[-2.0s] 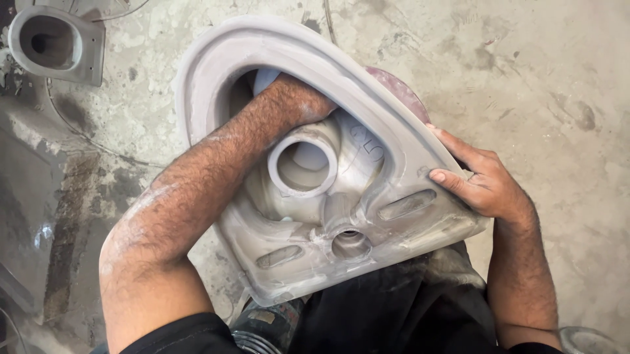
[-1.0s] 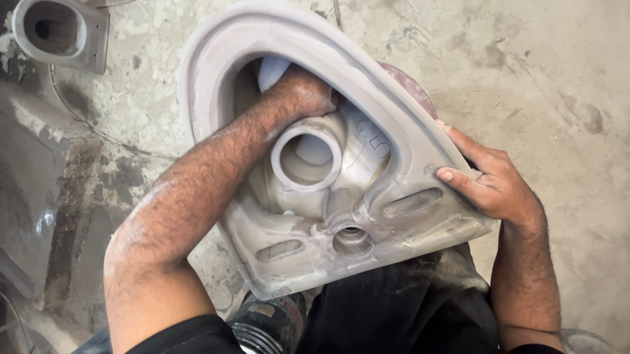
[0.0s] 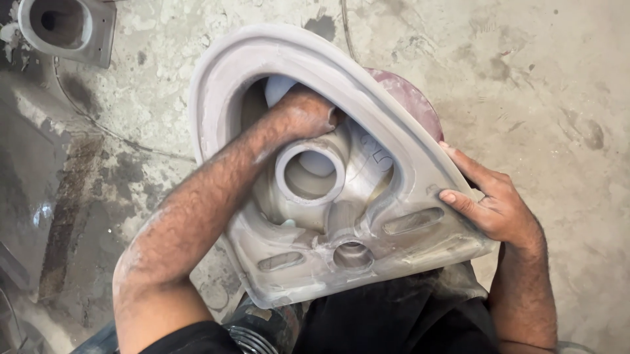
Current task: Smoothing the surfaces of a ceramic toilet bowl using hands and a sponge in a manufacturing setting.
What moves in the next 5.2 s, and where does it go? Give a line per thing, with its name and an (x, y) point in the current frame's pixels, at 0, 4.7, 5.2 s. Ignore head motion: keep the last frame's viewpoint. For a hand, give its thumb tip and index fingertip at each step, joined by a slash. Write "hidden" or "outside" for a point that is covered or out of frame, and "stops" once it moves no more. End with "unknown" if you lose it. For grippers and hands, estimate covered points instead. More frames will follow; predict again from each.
small black hand tool: hidden (347, 309) outside
left hand: (342, 116)/(343, 99) (343, 274)/(346, 269) (322, 352)/(319, 352)

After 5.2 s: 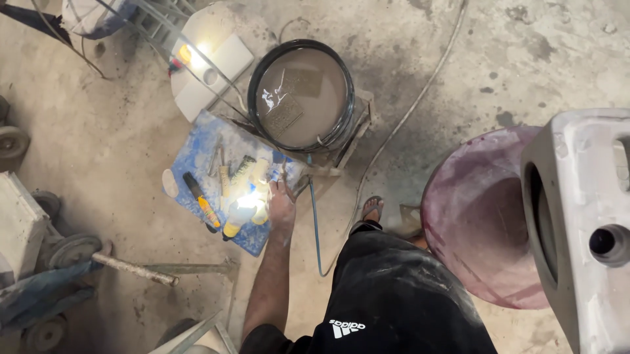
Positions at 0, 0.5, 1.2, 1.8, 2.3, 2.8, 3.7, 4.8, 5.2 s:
grey ceramic toilet bowl: hidden (589, 221) outside outside (628, 261) outside outside (622, 282) (616, 282)
blue air hose with nozzle: (305, 183) (305, 193) (481, 192) (603, 339) (491, 239) (506, 270) (289, 227) (317, 216) (317, 216)
small black hand tool: (282, 177) (285, 219) stops
left hand: (288, 185)/(284, 181) (309, 196)/(300, 197) (415, 181)/(414, 164) (508, 300)/(494, 257) (438, 234)/(426, 209) (446, 257)/(436, 231) (293, 224)/(294, 226) (361, 224)/(363, 220) (380, 200)/(381, 188)

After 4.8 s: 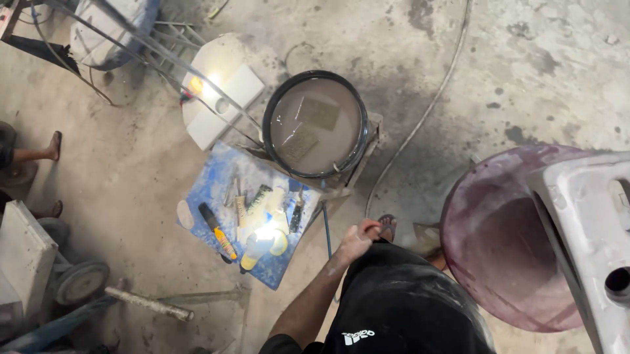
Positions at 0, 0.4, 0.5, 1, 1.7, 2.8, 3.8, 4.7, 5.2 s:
grey ceramic toilet bowl: outside outside outside outside outside outside outside (616, 218) (565, 225)
left hand: (372, 225)/(373, 222) (386, 195)/(387, 184) (394, 204)/(395, 194) (500, 164)/(502, 151) (531, 149)/(524, 146) (552, 158)/(544, 142) outside/(617, 42) outside/(606, 90) (524, 116)/(501, 105)

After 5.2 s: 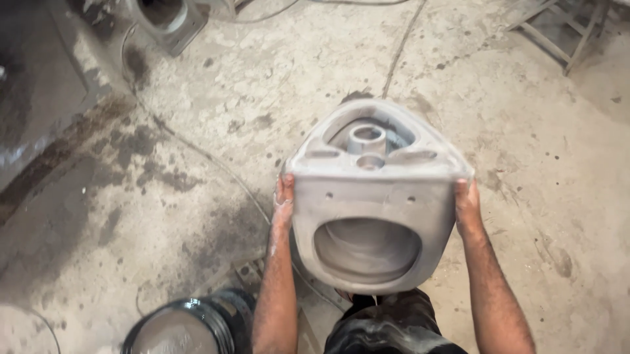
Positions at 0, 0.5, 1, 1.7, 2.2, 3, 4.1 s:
grey ceramic toilet bowl: (374, 197) (359, 181) (336, 200) (335, 201) (331, 203) (338, 201) (325, 211)
blue air hose with nozzle: outside outside outside (272, 340) (358, 246) (346, 212) (311, 322)
left hand: (288, 179)/(280, 176) outside outside outside (355, 257)/(349, 258) (352, 230)/(333, 219) (321, 327)/(314, 318)
right hand: (462, 180)/(456, 162) (418, 129)/(427, 119) (395, 169)/(394, 158) (389, 152)/(398, 137) (384, 153)/(392, 140) (405, 159)/(412, 147) (356, 158)/(376, 142)

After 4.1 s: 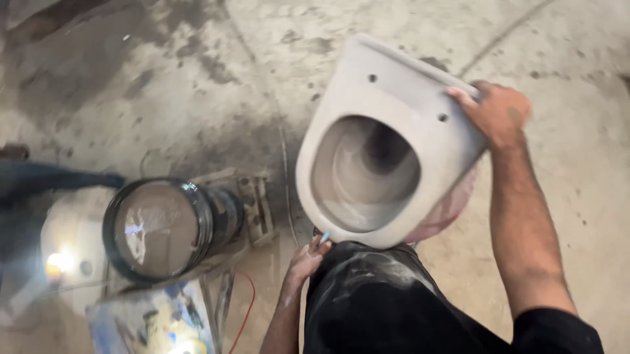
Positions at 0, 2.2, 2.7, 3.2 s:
grey ceramic toilet bowl: (386, 143) hidden (411, 137) (413, 153)
blue air hose with nozzle: (323, 240) (245, 319) (245, 319) hidden
tan conical hole tool: hidden hidden (205, 264) (438, 96)
left hand: (334, 246)/(327, 238) (194, 346)/outside (228, 272)/(218, 253) (419, 97)/(420, 94)

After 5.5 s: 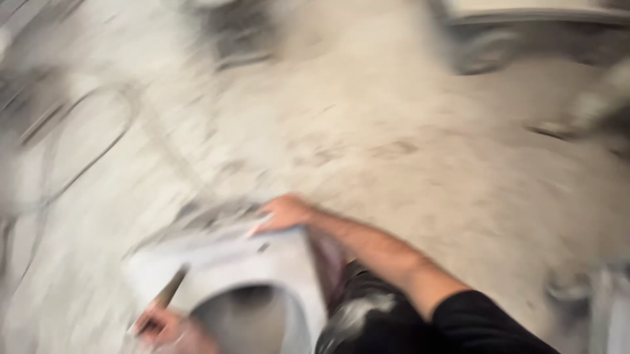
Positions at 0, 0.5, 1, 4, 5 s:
grey ceramic toilet bowl: (231, 285) (242, 284) (244, 281) (228, 309) (215, 300)
tan conical hole tool: (169, 289) (263, 248) (266, 246) hidden hidden
left hand: (152, 313)/(147, 317) (263, 251)/(261, 248) (257, 244)/(258, 245) unknown
right hand: (256, 234)/(259, 213) (259, 224)/(268, 203) (260, 225)/(269, 203) (253, 214)/(261, 207) (284, 182)/(249, 195)

